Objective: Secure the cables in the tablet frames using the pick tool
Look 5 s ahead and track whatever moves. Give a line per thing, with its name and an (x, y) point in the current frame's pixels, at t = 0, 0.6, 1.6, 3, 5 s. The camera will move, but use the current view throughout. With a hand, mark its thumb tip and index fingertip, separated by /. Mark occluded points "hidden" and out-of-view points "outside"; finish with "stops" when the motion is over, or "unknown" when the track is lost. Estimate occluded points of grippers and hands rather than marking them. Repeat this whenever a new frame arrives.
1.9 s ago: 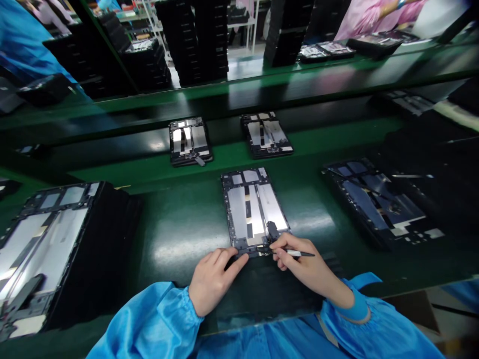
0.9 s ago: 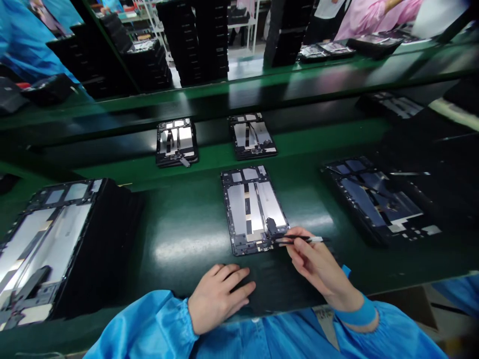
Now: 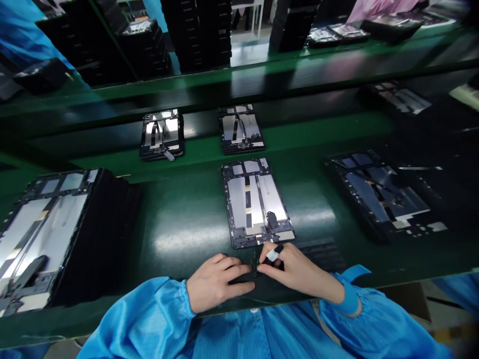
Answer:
black tweezers-style pick tool with white band: (271, 257) (287, 225) (257, 215) (278, 219) (281, 219)
open tablet frame with cables: (256, 201) (256, 201) (251, 199) (254, 199) (229, 120)
open tablet frame with cables: (241, 129) (241, 129) (241, 129) (241, 129) (166, 137)
left hand: (243, 284)/(256, 283) (242, 277)/(252, 271) (236, 254)/(240, 249) (233, 252)/(245, 245) (151, 135)/(146, 133)
right hand: (258, 266)/(261, 267) (266, 233)/(272, 237) (243, 226)/(250, 226) (261, 224)/(267, 230) (268, 216)/(261, 217)

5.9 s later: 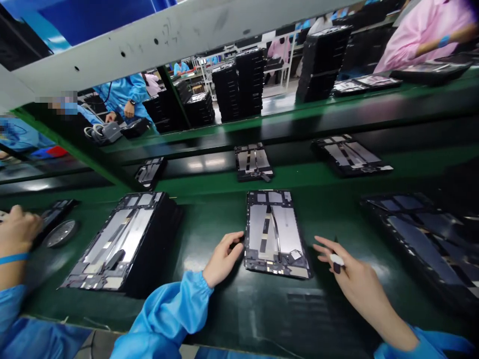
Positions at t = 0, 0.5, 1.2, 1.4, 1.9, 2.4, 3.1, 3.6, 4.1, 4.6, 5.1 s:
black tweezers-style pick tool with white band: (336, 259) (336, 265) (290, 275) (289, 276) (286, 275) (284, 274) (305, 273) (315, 273) (300, 284) (307, 288) (309, 283)
open tablet frame with cables: (275, 232) (280, 231) (281, 225) (280, 225) (280, 225) (281, 224) (279, 225) stops
left hand: (246, 248)/(245, 235) (259, 272)/(257, 251) (265, 267)/(267, 268) (267, 270)/(268, 263) (267, 270)/(266, 271) (253, 275)/(268, 270) (256, 273)/(268, 268) (255, 274)/(267, 269) (256, 278)/(266, 272) (268, 313)/(282, 312) (269, 315)/(283, 317)
right hand: (322, 253)/(313, 238) (320, 258)/(314, 246) (275, 264)/(267, 258) (274, 264)/(266, 258) (282, 268)/(265, 256) (293, 275)/(264, 253) (287, 268)/(282, 267) (298, 267)/(290, 269) (285, 279)/(277, 276) (289, 292)/(294, 296) (290, 282)/(297, 290)

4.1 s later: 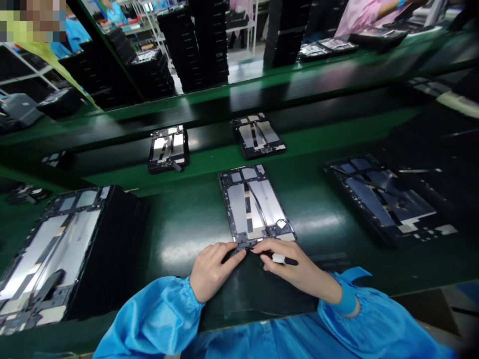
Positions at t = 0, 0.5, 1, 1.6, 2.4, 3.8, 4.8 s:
black tweezers-style pick tool with white band: (277, 258) (282, 259) (284, 255) (260, 218) (260, 220) (276, 223) (296, 221)
open tablet frame with cables: (254, 206) (255, 207) (255, 207) (250, 205) (250, 205) (256, 200) (261, 188)
left hand: (235, 261)/(244, 253) (249, 291)/(262, 286) (250, 292)/(263, 290) (236, 259)/(242, 255) (236, 259)/(242, 253) (234, 256)/(248, 248) (252, 249)/(253, 237)
right hand: (262, 257)/(255, 256) (267, 267)/(271, 269) (268, 259)/(274, 264) (244, 230)/(252, 230) (244, 230)/(252, 230) (261, 228)/(266, 234) (281, 216)/(283, 220)

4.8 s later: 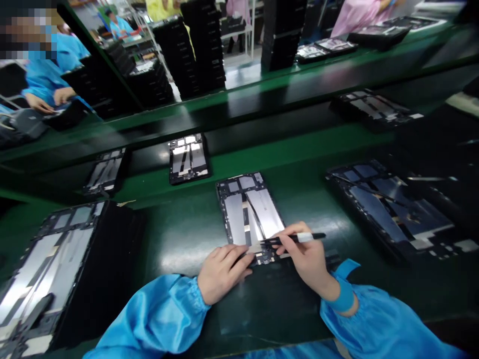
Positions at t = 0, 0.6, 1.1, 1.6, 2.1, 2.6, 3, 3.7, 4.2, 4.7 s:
black tweezers-style pick tool with white band: (296, 238) (285, 236) (288, 223) (295, 227) (308, 245) (259, 260) (259, 262) (257, 259) stops
open tablet frame with cables: (250, 216) (124, 161) stops
open tablet frame with cables: (188, 159) (178, 154) (188, 171) (244, 232) (253, 231) (247, 233) (249, 232) (249, 231) (250, 228) (251, 227)
left hand: (250, 267)/(252, 253) (188, 157)/(181, 153) (173, 175)/(171, 177) (213, 240)/(213, 225) (232, 268)/(228, 241) (243, 262)/(245, 260) (237, 263)/(240, 258) (237, 272)/(239, 268) (232, 275)/(239, 268) (234, 275)/(243, 264)
right hand: (280, 233)/(282, 237) (270, 232)/(264, 229) (279, 220)/(267, 216) (283, 225)/(275, 216) (291, 253)/(285, 235) (248, 260)/(238, 258) (246, 266)/(236, 263) (249, 259)/(236, 255) stops

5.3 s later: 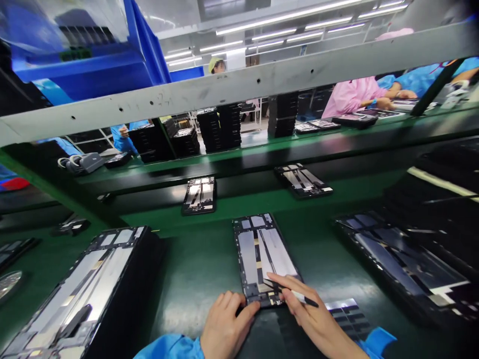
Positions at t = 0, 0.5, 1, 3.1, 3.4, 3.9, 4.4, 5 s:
black tweezers-style pick tool with white band: (293, 294) (289, 296) (285, 294) (300, 311) (299, 324) (300, 329) (296, 332) (269, 266)
left hand: (252, 314)/(258, 304) (249, 315)/(256, 302) (248, 313)/(256, 299) (273, 355)/(267, 338) (268, 355)/(277, 346) outside outside (247, 316)/(254, 309)
right hand: (281, 289)/(266, 277) (269, 291)/(272, 297) (270, 289)/(269, 290) (282, 311)/(281, 322) (284, 330)/(283, 336) (284, 337)/(289, 347) (280, 339)/(288, 351) (253, 276)/(264, 281)

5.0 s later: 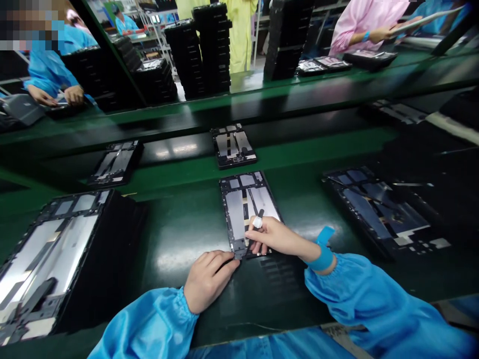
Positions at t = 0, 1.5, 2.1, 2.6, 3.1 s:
black tweezers-style pick tool with white band: (256, 224) (258, 225) (275, 231) stops
left hand: (232, 268)/(239, 261) (231, 267)/(243, 258) (231, 264)/(243, 258) (231, 265)/(245, 255) (237, 264)/(249, 254)
right hand: (239, 235)/(249, 237) (244, 234)/(251, 236) (259, 235)/(263, 241) stops

